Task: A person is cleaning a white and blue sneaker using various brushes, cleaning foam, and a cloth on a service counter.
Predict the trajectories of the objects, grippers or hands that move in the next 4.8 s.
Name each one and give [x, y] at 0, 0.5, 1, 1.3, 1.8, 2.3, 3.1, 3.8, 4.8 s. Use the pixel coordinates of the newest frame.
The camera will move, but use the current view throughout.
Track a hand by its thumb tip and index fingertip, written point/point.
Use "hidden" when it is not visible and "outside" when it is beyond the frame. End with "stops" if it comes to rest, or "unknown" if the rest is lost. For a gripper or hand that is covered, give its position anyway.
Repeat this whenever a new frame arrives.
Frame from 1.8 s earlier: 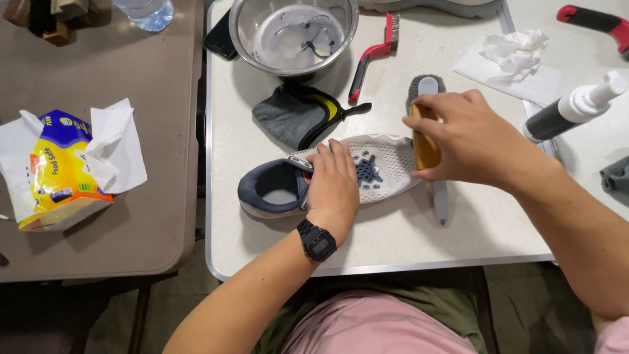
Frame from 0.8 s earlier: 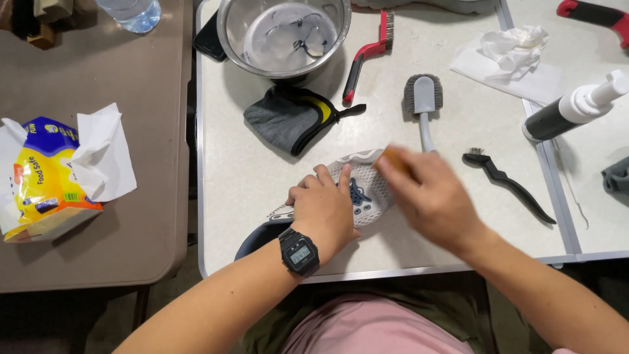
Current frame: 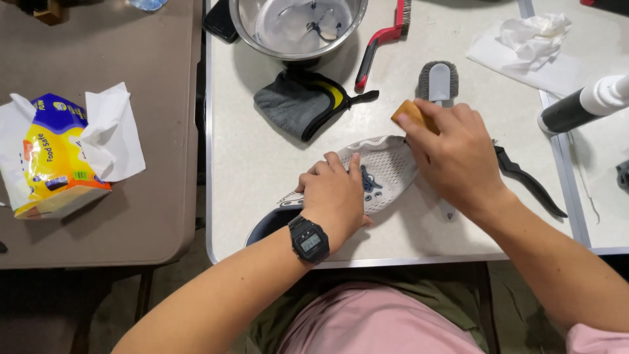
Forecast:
wooden brush with black bristles: [417, 124] [415, 143] [406, 170] [404, 181] [441, 141] [432, 166] [426, 164] outside hidden
left hand: [368, 222]/[353, 159] [365, 220]/[354, 161] [364, 220]/[354, 159] [365, 221]/[354, 160] [364, 217]/[353, 160] [374, 190]/[358, 167] [374, 188]/[357, 167] [379, 222]/[360, 164] [376, 222]/[361, 169]
right hand: [410, 129]/[398, 118] [411, 148]/[408, 126] [399, 182]/[392, 160] [401, 191]/[388, 177] [435, 149]/[445, 113] [428, 176]/[442, 144] [424, 172]/[434, 144] [357, 3]/outside outside

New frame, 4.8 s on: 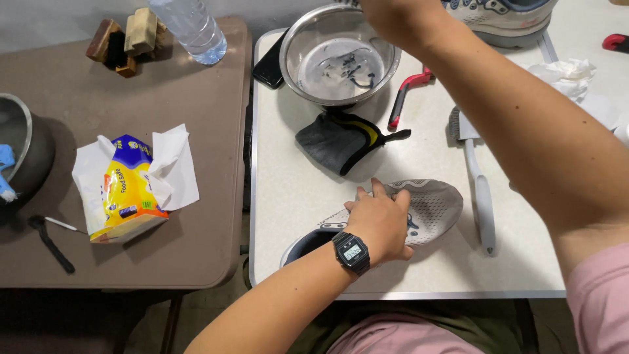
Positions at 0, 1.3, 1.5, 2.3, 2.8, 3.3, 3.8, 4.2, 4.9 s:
wooden brush with black bristles: hidden [405, 82] [420, 212] [434, 235] [444, 215] [468, 208] [466, 198] [469, 194] [450, 156]
grey and yellow cloth mitt: [339, 142] [339, 142] [339, 142] [339, 142] [339, 142] [347, 138] [342, 142] [350, 142] [354, 145]
left hand: [412, 255]/[396, 203] [409, 253]/[399, 194] [407, 248]/[385, 208] [410, 245]/[388, 203] [410, 245]/[389, 199] [353, 166]/[339, 154] [331, 159]/[317, 165] [333, 158]/[321, 166] [309, 265]/[329, 227]
right hand: outside/[385, 8] [407, 101]/[388, 62] [413, 224]/[406, 191] [433, 245]/[429, 220] [442, 224]/[439, 199] [461, 215]/[465, 186] [461, 205]/[462, 179] [463, 202]/[470, 171] [444, 164]/[448, 135]

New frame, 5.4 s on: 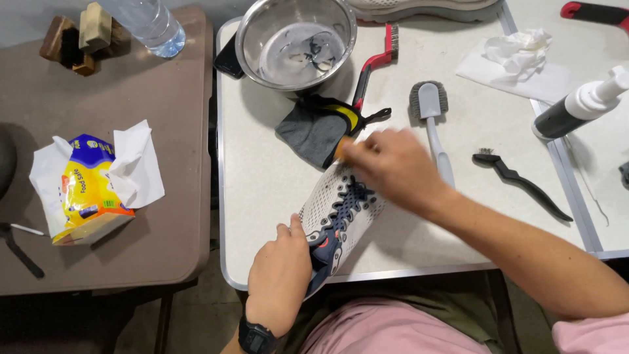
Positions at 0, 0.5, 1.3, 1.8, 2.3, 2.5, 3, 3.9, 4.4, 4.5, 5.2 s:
wooden brush with black bristles: [352, 155] [429, 121] [447, 191] [442, 181] [412, 236] [416, 230] [444, 193] [430, 171] [355, 188] [385, 142] [357, 195]
left hand: [288, 249]/[292, 215] [274, 238]/[292, 209] [329, 232]/[336, 184] [329, 245]/[330, 193] [326, 244]/[329, 197] [323, 244]/[328, 196] [319, 221]/[329, 188] [329, 234]/[323, 197] [345, 281]/[326, 213] [345, 276]/[326, 213] [344, 273]/[324, 213]
right hand: [350, 161]/[347, 146] [424, 134]/[434, 91] [439, 198]/[452, 165] [436, 192]/[445, 165] [418, 242]/[407, 223] [421, 238]/[418, 214] [439, 200]/[456, 173] [425, 179]/[432, 151] [358, 190]/[360, 164] [382, 163]/[379, 133] [363, 209]/[352, 183]

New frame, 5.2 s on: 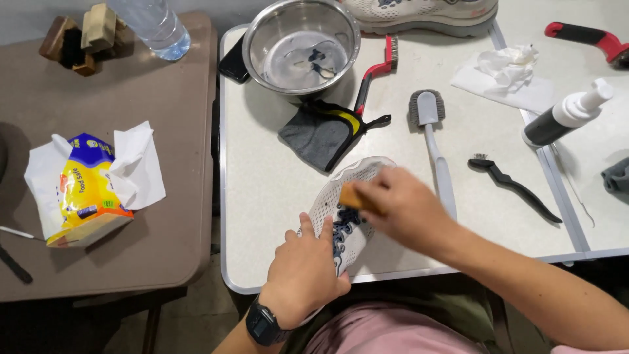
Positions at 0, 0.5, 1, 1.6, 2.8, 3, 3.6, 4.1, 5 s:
wooden brush with black bristles: [360, 198] [384, 144] [362, 164] [341, 175] [360, 198] [363, 204] [354, 177] [377, 151] [378, 174]
stainless steel bowl: [301, 47] [301, 47] [301, 47] [301, 47] [301, 47] [301, 47] [301, 47] [301, 47] [319, 33]
left hand: [347, 275]/[327, 216] [347, 274]/[327, 216] [345, 270]/[327, 214] [344, 271]/[327, 215] [345, 271]/[325, 215] [344, 272]/[325, 215] [345, 271]/[325, 215] [352, 273]/[328, 213] [303, 56]/[306, 70]
right hand: [365, 212]/[355, 187] [380, 161]/[384, 139] [362, 171]/[368, 158] [349, 183]/[345, 167] [374, 190]/[371, 175] [366, 219]/[359, 191] [362, 189]/[354, 167] [374, 165]/[377, 137] [378, 187]/[373, 160]

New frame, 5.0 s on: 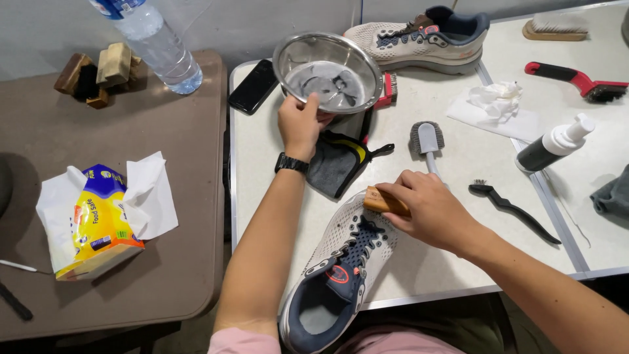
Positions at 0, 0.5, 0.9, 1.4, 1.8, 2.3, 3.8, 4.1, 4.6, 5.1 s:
white and blue sneaker: [340, 269] [340, 269] [340, 269] [340, 269] [340, 269] [340, 269] [340, 269] [348, 255] [340, 253] [340, 255]
wooden brush with black bristles: [386, 202] [390, 204] [390, 205] [396, 206] [395, 212] [399, 214] [413, 222] [427, 203] [414, 207] [375, 219]
stainless steel bowl: [327, 74] [328, 71] [295, 77] [294, 81] [300, 82] stops
left hand: [313, 94]/[315, 106] [316, 96]/[316, 99] [277, 105]/[275, 105] [264, 117]/[268, 122] [273, 119]/[281, 124] [333, 187]/[324, 175] [317, 168]/[300, 160] [361, 326]/[329, 234] [335, 308]/[327, 250] [335, 308]/[327, 250]
right hand: [387, 214]/[381, 189] [390, 217]/[384, 191] [389, 219]/[383, 193] [394, 220]/[388, 193] [394, 226]/[386, 199] [396, 226]/[388, 200] [413, 235]/[411, 202] [424, 216]/[431, 186] [411, 219]/[411, 188] [380, 234]/[377, 209]

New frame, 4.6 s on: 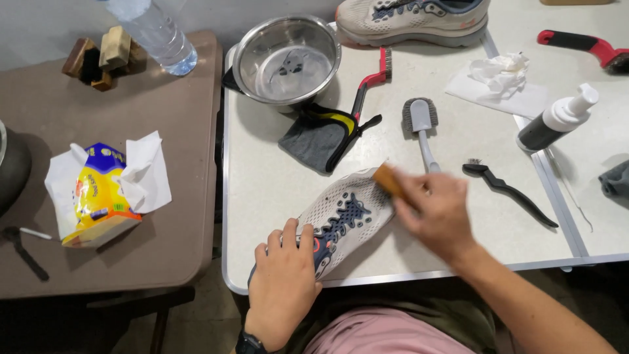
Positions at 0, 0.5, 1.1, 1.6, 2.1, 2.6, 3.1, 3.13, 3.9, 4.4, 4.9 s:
wooden brush with black bristles: [395, 186] [356, 198] [396, 174] [369, 223] [377, 216] [392, 184] [373, 158] [365, 166] [398, 177] [393, 179] [389, 178]
left hand: [315, 284]/[307, 228] [316, 284]/[307, 228] [316, 281]/[309, 230] [317, 283]/[307, 229] [308, 277]/[307, 231] [308, 279]/[306, 229] [309, 273]/[307, 227] [309, 274]/[306, 228] [299, 244]/[326, 209] [314, 237]/[326, 222] [352, 222]/[339, 217]
right hand: [393, 199]/[391, 167] [361, 214]/[358, 188] [395, 191]/[401, 161] [373, 239]/[371, 208] [379, 232]/[376, 205] [391, 199]/[395, 169] [374, 172]/[381, 145] [370, 183]/[373, 157] [398, 190]/[399, 161] [394, 192]/[397, 162] [389, 190]/[392, 161]

